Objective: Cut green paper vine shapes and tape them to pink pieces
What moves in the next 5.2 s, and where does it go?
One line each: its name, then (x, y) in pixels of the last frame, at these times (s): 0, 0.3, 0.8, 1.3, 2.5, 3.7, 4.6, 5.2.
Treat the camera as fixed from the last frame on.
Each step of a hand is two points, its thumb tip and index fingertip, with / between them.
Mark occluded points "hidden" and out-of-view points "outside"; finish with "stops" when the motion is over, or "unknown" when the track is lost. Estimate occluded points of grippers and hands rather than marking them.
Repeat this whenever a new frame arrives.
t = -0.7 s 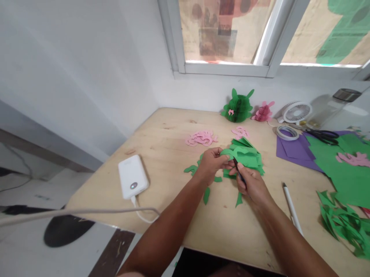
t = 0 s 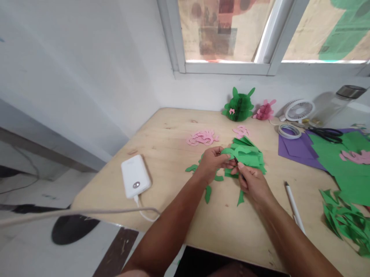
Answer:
left hand: (235, 156)/(230, 157) (235, 157)/(231, 158) (234, 158)/(230, 160) (233, 157)/(227, 161) (231, 159)/(227, 161) (231, 161)/(227, 163) stops

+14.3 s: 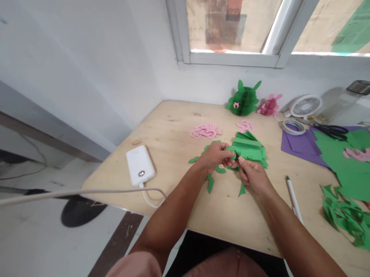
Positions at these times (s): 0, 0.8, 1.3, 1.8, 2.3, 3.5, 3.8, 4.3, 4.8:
left hand: (234, 156)/(232, 156) (234, 157)/(231, 157) (233, 157)/(230, 157) (234, 157)/(231, 157) (239, 155)/(235, 155) (240, 152)/(231, 154) stops

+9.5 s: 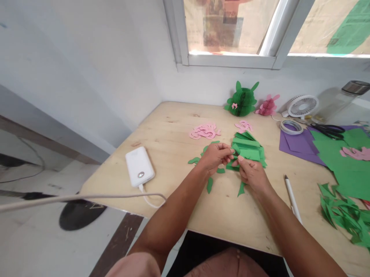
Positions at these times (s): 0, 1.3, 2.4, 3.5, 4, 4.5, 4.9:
small black thread snips: (238, 158) (237, 157) (237, 157) (237, 157) (237, 157) (248, 155) (260, 156)
small rounded green paper scrap: hidden hidden hidden hidden hidden (228, 153) (237, 176)
left hand: (236, 152)/(231, 154) (235, 154)/(232, 155) (234, 154)/(232, 156) (234, 153)/(232, 156) (234, 153)/(232, 156) (231, 150)/(228, 153) (238, 176)/(239, 180)
right hand: (237, 156)/(235, 167) (237, 155)/(235, 167) (237, 156)/(234, 168) (237, 156)/(234, 168) (237, 156)/(233, 167) (247, 150)/(241, 160) (264, 146)/(252, 153)

